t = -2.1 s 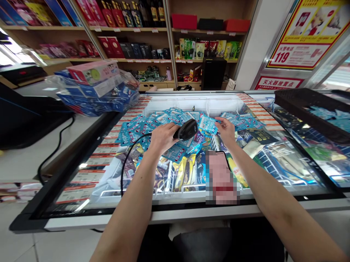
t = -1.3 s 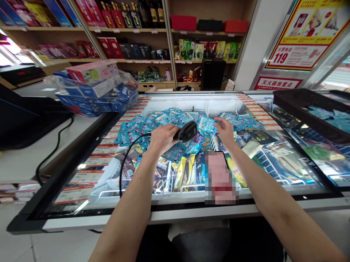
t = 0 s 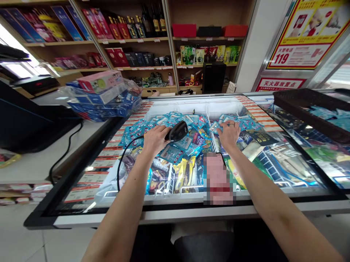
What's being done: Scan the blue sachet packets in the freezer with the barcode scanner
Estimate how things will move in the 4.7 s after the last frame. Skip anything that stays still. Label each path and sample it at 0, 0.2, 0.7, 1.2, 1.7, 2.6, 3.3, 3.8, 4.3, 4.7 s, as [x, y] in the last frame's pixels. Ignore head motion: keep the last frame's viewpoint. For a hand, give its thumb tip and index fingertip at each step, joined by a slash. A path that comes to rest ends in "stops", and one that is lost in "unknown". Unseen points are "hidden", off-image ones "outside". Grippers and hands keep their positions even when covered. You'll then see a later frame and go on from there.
black barcode scanner: [178, 131] [174, 131] [175, 131] [176, 131] [176, 131] [182, 135] [184, 136] [185, 135] [186, 135] [189, 136]
blue sachet packet: hidden [183, 143] [183, 143] [183, 143] [196, 137] [203, 129] [203, 125] stops
left hand: [170, 139]/[172, 131] [167, 139]/[169, 131] [167, 139]/[169, 130] [168, 139]/[170, 130] [169, 139]/[170, 131] [175, 142]/[176, 134] [176, 142]/[177, 134] [176, 141]/[178, 134] [178, 141]/[179, 134] [180, 141]/[183, 133]
right hand: [218, 127]/[220, 126] [220, 127]/[219, 126] [199, 133]/[198, 133] [187, 142]/[189, 138] [199, 135]/[209, 140] [208, 125]/[211, 124] stops

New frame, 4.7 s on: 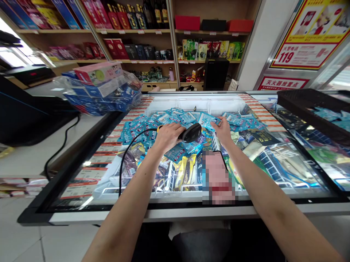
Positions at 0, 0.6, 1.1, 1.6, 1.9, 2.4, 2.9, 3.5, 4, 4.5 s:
black barcode scanner: [191, 133] [189, 132] [190, 133] [189, 133] [187, 132] [183, 131] [178, 128] stops
blue sachet packet: [207, 121] [207, 122] [207, 123] [207, 122] [217, 120] [223, 123] hidden hidden hidden hidden
blue sachet packet: hidden hidden hidden hidden hidden hidden hidden [191, 120] [192, 121] [203, 122]
left hand: [182, 138]/[185, 130] [180, 138]/[183, 131] [181, 138]/[183, 131] [181, 138]/[183, 131] [177, 138]/[179, 131] [174, 137]/[176, 130] [171, 135]/[171, 127] stops
right hand: [211, 122]/[216, 120] [211, 123]/[215, 120] [210, 123]/[215, 120] [211, 122]/[216, 118] [220, 122]/[222, 115] [229, 125]/[230, 119] [216, 121]/[214, 115] [194, 123]/[193, 122] [191, 124]/[194, 119] [202, 120]/[208, 119]

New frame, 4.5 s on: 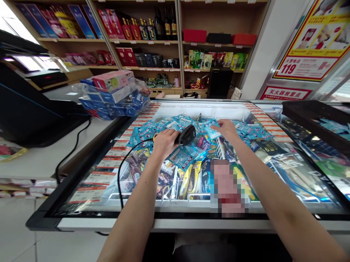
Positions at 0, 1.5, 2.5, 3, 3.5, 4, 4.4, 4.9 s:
black barcode scanner: [186, 135] [196, 140] [196, 141] [194, 139] stops
blue sachet packet: [212, 130] [216, 130] [232, 129] [235, 132] [235, 132] [235, 132] hidden hidden
left hand: [181, 142]/[180, 134] [186, 146]/[189, 139] stops
right hand: [211, 127]/[216, 127] [220, 132]/[222, 132] [237, 131]/[246, 123] [215, 136]/[211, 126] [210, 140]/[208, 135] [211, 137]/[215, 132] [217, 134]/[220, 128] [220, 133]/[221, 126]

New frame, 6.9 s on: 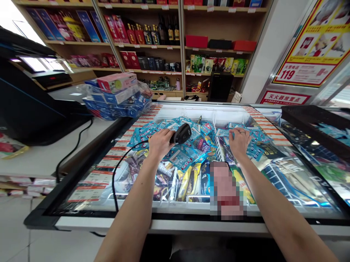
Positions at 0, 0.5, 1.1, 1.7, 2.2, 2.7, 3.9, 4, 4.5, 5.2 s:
black barcode scanner: [182, 134] [176, 134] [174, 133] [178, 132] [191, 141] [197, 143] [198, 144] [198, 144] [199, 144] [191, 140]
blue sachet packet: [189, 152] [189, 152] [189, 155] [205, 142] [213, 135] [214, 135] [215, 135] [214, 135] [215, 134] [231, 131]
left hand: [174, 142]/[176, 134] [169, 142]/[169, 134] [169, 141]/[168, 134] [171, 141]/[171, 134] [182, 146]/[185, 139] [188, 150]/[191, 141] [189, 151]/[192, 142] [189, 150]/[192, 142] [190, 149]/[192, 142] [182, 146]/[184, 139]
right hand: [232, 134]/[230, 132] [200, 149]/[203, 150] [197, 155]/[200, 149] [210, 145]/[212, 138] [220, 137]/[220, 132] [220, 136]/[221, 132] [220, 136]/[221, 132] [220, 136]/[221, 132] [221, 136]/[221, 132] [236, 134]/[239, 127]

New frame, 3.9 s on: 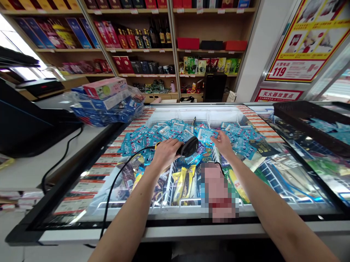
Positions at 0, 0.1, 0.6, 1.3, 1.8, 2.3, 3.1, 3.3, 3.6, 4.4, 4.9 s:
black barcode scanner: [189, 147] [189, 147] [190, 147] [182, 143] [175, 140] [172, 139] [175, 140] [174, 140] [177, 141] [181, 144] [184, 146]
blue sachet packet: [206, 136] [206, 136] [206, 136] [223, 131] [221, 134] hidden hidden hidden hidden hidden hidden
blue sachet packet: hidden hidden hidden hidden hidden hidden [197, 142] [200, 142] [200, 142] [203, 135] [203, 136]
left hand: [180, 154]/[183, 145] [180, 153]/[183, 145] [181, 153]/[183, 145] [173, 149]/[175, 142] [167, 147]/[168, 141] [163, 147]/[164, 140] [165, 147]/[166, 141] [165, 148]/[167, 140] [168, 148]/[169, 141] [172, 150]/[174, 143] [175, 152]/[178, 144]
right hand: [212, 137]/[213, 133] [212, 137]/[213, 133] [212, 138]/[213, 133] [228, 134]/[230, 127] [219, 138]/[218, 135] [202, 142]/[200, 133] [198, 145]/[202, 142] [197, 148]/[206, 137] [201, 145]/[205, 137] [209, 139]/[208, 130] [210, 138]/[211, 131]

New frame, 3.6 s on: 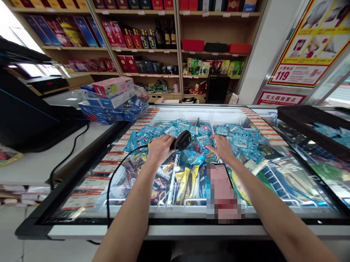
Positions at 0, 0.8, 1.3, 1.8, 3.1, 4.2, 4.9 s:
black barcode scanner: [183, 140] [187, 144] [190, 146] [191, 145] [181, 140] [177, 139] [178, 139]
blue sachet packet: [205, 143] [209, 135] [208, 137] [209, 137] [228, 137] hidden hidden
left hand: [174, 147]/[175, 141] [178, 149]/[180, 143] [181, 151]/[184, 144] [182, 152]/[185, 144] [174, 148]/[175, 141] [168, 146]/[170, 140] [169, 146]/[170, 140]
right hand: [206, 145]/[210, 138] [215, 139]/[214, 131] [215, 139]/[216, 132] [216, 138]/[217, 132] [226, 139]/[224, 139] [203, 138]/[202, 130] [202, 144]/[199, 143]

